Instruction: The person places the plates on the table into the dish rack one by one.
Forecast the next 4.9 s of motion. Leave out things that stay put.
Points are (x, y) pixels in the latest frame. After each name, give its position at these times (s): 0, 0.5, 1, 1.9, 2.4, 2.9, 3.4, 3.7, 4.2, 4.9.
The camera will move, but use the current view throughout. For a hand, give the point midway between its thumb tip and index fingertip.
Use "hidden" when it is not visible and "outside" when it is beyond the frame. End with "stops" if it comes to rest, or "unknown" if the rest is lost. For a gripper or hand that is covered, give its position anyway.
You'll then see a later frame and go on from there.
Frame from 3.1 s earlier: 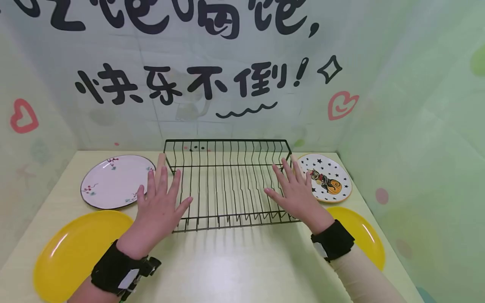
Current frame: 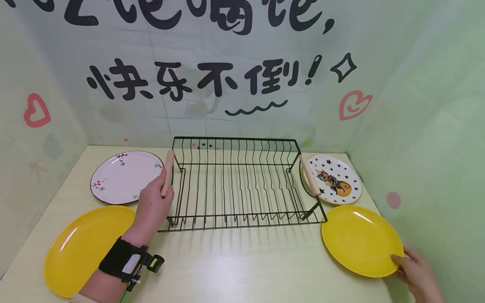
yellow plate: (362, 241) (360, 216) (358, 184) (346, 165) (332, 159) (324, 159) (315, 166) (310, 168) (305, 175) (305, 173)

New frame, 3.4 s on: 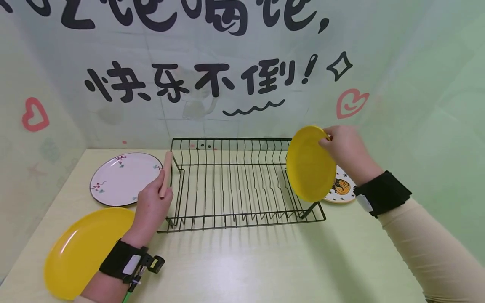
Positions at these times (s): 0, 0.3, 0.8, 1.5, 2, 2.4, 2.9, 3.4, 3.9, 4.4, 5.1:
yellow plate: (311, 164) (307, 167) (302, 173) (302, 171) (301, 170) (300, 170) (295, 171) (290, 172) stops
right hand: (315, 138) (307, 143) (302, 150) (304, 148) (304, 148) (304, 144) (296, 147) (282, 150) (277, 151) (277, 149) (279, 146)

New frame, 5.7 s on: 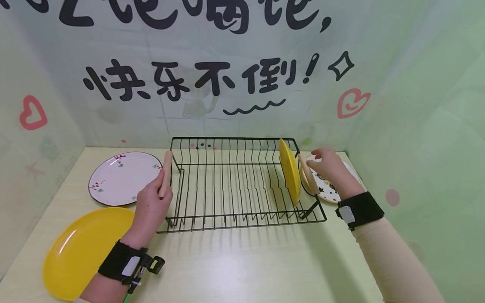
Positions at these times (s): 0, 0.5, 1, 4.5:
right hand: (304, 158) (304, 174) stops

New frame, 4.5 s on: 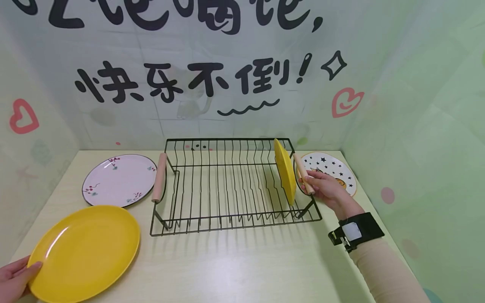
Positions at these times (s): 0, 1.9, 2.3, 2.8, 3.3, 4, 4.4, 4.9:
yellow plate: hidden hidden (152, 196) (189, 195) (203, 199) (200, 198) (205, 198) (205, 198)
right hand: (298, 174) (299, 174) (298, 174) (299, 174) (299, 173) (310, 165) (287, 172) (247, 188)

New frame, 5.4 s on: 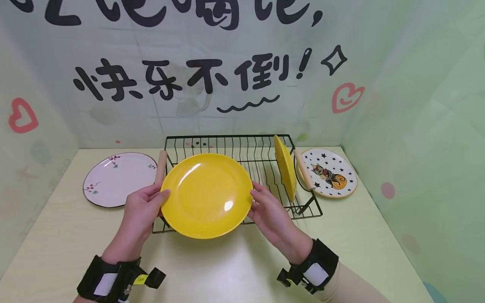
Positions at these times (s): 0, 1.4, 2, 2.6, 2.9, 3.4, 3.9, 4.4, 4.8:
yellow plate: (207, 196) (221, 195) (223, 196) (230, 195) (240, 186) (257, 157) (270, 141) (276, 144) (272, 154)
left hand: (168, 182) (161, 176) (151, 171) (159, 177) stops
right hand: (246, 184) (253, 186) (254, 186) (258, 185) (268, 173) (280, 138) (277, 116) (275, 120) (267, 127)

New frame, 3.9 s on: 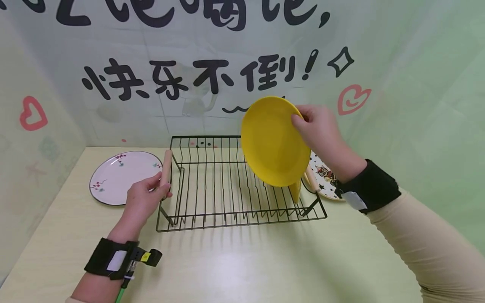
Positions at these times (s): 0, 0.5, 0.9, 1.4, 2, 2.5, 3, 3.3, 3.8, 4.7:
yellow plate: (276, 141) (282, 145) (277, 155) (276, 165) (272, 174) (270, 177) (269, 178) (267, 184) (262, 184) (261, 180)
right hand: (283, 117) (281, 121) (273, 128) (266, 134) (259, 144) (257, 148) (255, 148) (253, 149) (247, 153) (246, 154)

